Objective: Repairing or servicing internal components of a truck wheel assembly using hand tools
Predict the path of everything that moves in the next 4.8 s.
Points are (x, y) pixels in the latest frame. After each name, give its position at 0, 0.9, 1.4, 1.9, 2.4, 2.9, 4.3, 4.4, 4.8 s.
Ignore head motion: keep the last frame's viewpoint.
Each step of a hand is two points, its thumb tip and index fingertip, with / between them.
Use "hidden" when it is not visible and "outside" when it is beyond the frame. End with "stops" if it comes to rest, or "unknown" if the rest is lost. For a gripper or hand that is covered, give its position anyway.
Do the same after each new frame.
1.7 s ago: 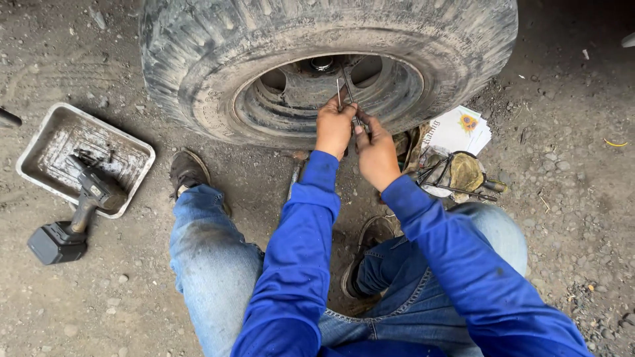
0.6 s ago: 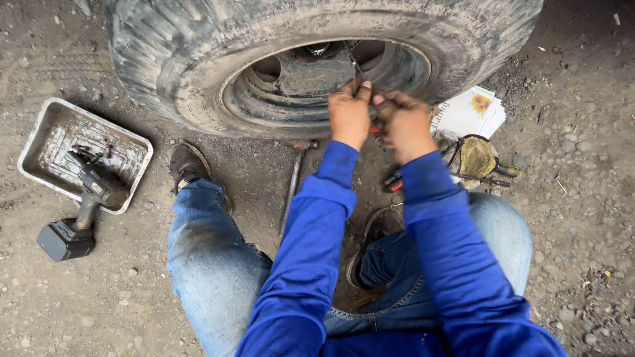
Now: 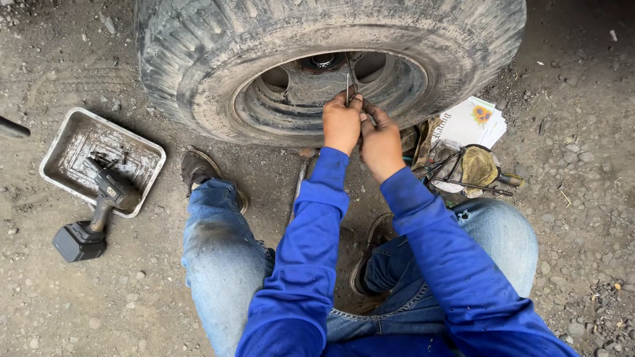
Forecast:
long yellow-handled screwdriver: (357, 94) (361, 94) (377, 99) (366, 97) (363, 103) (377, 104) (353, 100) (351, 102) (333, 115)
small red-handled screwdriver: (347, 98) (345, 99) (342, 110) (263, 159) (274, 155) (261, 164) (249, 152) (245, 152) (238, 143)
left hand: (360, 96)/(358, 92) (360, 95)/(356, 90) (359, 114)/(329, 111) (276, 163)/(270, 160) (286, 160)/(281, 158) (270, 166)/(267, 170) (256, 153)/(253, 161) (250, 153)/(247, 163) (241, 144)/(229, 148)
right hand: (361, 112)/(357, 105) (366, 109)/(363, 108) (384, 103)/(383, 102) (370, 108)/(372, 110) (368, 112)/(369, 113) (381, 106)/(384, 107) (350, 120)/(352, 112) (348, 119)/(349, 112) (330, 138)/(329, 129)

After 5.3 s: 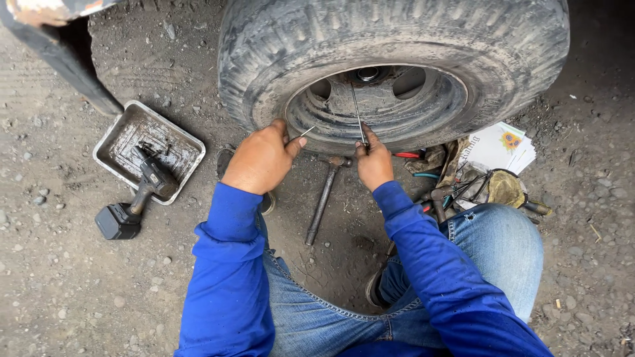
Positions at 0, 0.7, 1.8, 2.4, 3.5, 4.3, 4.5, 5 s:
long yellow-handled screwdriver: (359, 123) (362, 120) (366, 112) (365, 113) (362, 112) (363, 113) (362, 111) (365, 116)
small red-handled screwdriver: (293, 141) (297, 140) (288, 141) (288, 141) (281, 141) (284, 138) (285, 139) (310, 134)
left hand: (300, 143)/(286, 143) (306, 141)/(291, 145) (295, 141)/(282, 144) (296, 141)/(283, 143) (284, 141)/(273, 140) (290, 139)/(278, 137) (293, 140)/(280, 138) (319, 135)/(301, 136)

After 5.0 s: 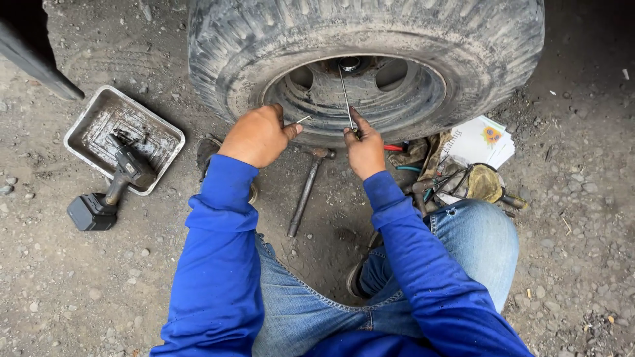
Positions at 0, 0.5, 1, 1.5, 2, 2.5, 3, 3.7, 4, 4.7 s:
long yellow-handled screwdriver: (348, 108) (354, 102) (362, 99) (397, 138) (375, 150) (384, 140) (395, 147) (392, 144) (377, 128) (413, 126)
small red-handled screwdriver: (290, 126) (289, 124) (288, 117) (311, 110) (324, 91) hidden hidden hidden hidden hidden
left hand: (298, 127)/(281, 127) (295, 125)/(281, 125) (294, 119)/(285, 126) (320, 114)/(312, 117) (330, 91)/(321, 93) (331, 75)/(321, 81) (336, 76)/(325, 83) (339, 76)/(327, 86) (338, 77)/(324, 82) (350, 81)/(338, 66)
right hand: (345, 132)/(347, 112) (356, 122)/(357, 105) (361, 119)/(363, 107) (404, 143)/(405, 142) (385, 149)/(385, 153) (396, 150)/(396, 158) (409, 158)/(411, 163) (402, 152)/(404, 159) (384, 140)/(384, 144) (429, 135)/(423, 145)

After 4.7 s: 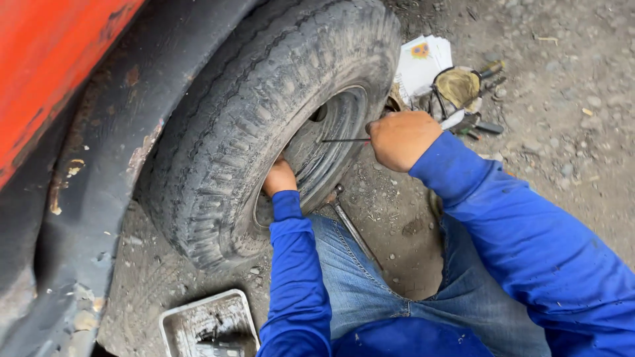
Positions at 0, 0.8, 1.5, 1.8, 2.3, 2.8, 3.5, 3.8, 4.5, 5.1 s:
long yellow-handled screwdriver: (365, 140) (336, 157) (327, 169) (311, 185) (311, 185) (315, 189) (305, 190) (298, 196) (311, 197) (310, 199)
small red-handled screwdriver: hidden hidden (268, 178) (287, 188) (289, 186) (290, 184) (287, 187) hidden hidden hidden
left hand: (293, 146)/(275, 148) (277, 151)/(260, 163) (280, 168)/(273, 171) (284, 165)/(283, 162) (286, 164)/(283, 160) (285, 162)/(284, 160) (285, 163)/(292, 169) (280, 164)/(289, 172) stops
right hand: (382, 135)/(386, 142) (350, 167)/(347, 164) (341, 171)/(334, 169) (318, 194)/(313, 192) (319, 194)/(311, 187) (321, 198)/(311, 183) (312, 200)/(308, 195) (302, 208)/(300, 202) (315, 201)/(308, 190) (315, 202)/(315, 200)

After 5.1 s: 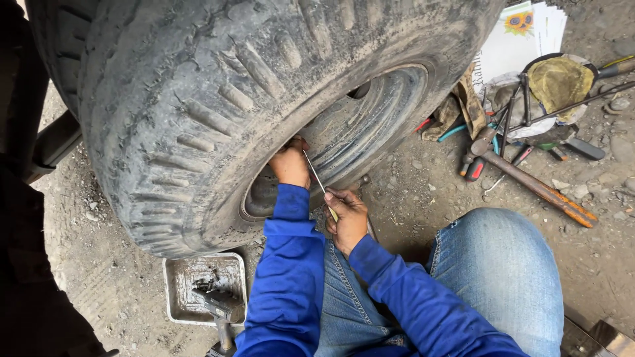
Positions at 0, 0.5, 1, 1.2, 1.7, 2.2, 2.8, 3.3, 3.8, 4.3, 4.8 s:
long yellow-handled screwdriver: (322, 188) (310, 190) (309, 192) (309, 192) (312, 195) (317, 199) (313, 196) (308, 196) (306, 194) (327, 183) (328, 184)
left hand: (297, 139)/(305, 146) (296, 142)/(302, 149) (295, 142)/(303, 152) (296, 141)/(303, 151) (296, 136)/(303, 144) (301, 136)/(308, 143) (290, 129)/(295, 137) (297, 136)/(294, 138) (293, 131)/(296, 141) (292, 141)/(301, 143) (295, 139)/(305, 146)
right hand: (326, 194)/(328, 191) (312, 196)/(315, 195) (311, 196)/(311, 198) (311, 196)/(311, 199) (306, 201)/(306, 189) (322, 199)/(316, 199) (317, 197)/(315, 198) (311, 198)/(307, 199) (309, 198)/(302, 197) (324, 196)/(328, 186) (327, 194)/(324, 178)

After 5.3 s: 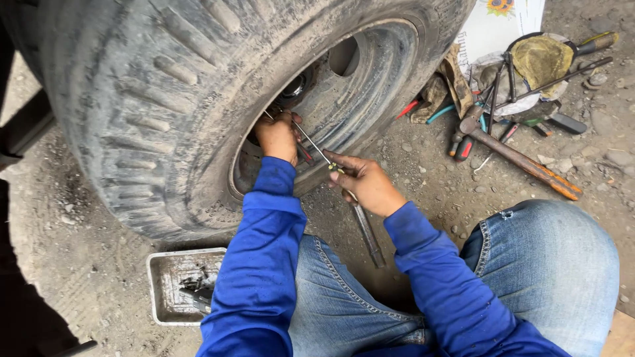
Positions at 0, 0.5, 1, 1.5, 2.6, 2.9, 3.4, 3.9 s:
long yellow-handled screwdriver: (324, 158) (335, 144) (326, 154) (303, 164) (311, 161) stops
right hand: (332, 177)/(326, 156) (340, 153)/(336, 144) (330, 162)/(331, 154) (304, 176)/(307, 167) (313, 171)/(312, 164) (307, 175)/(307, 168) (304, 175)/(305, 166) (309, 174)/(310, 164)

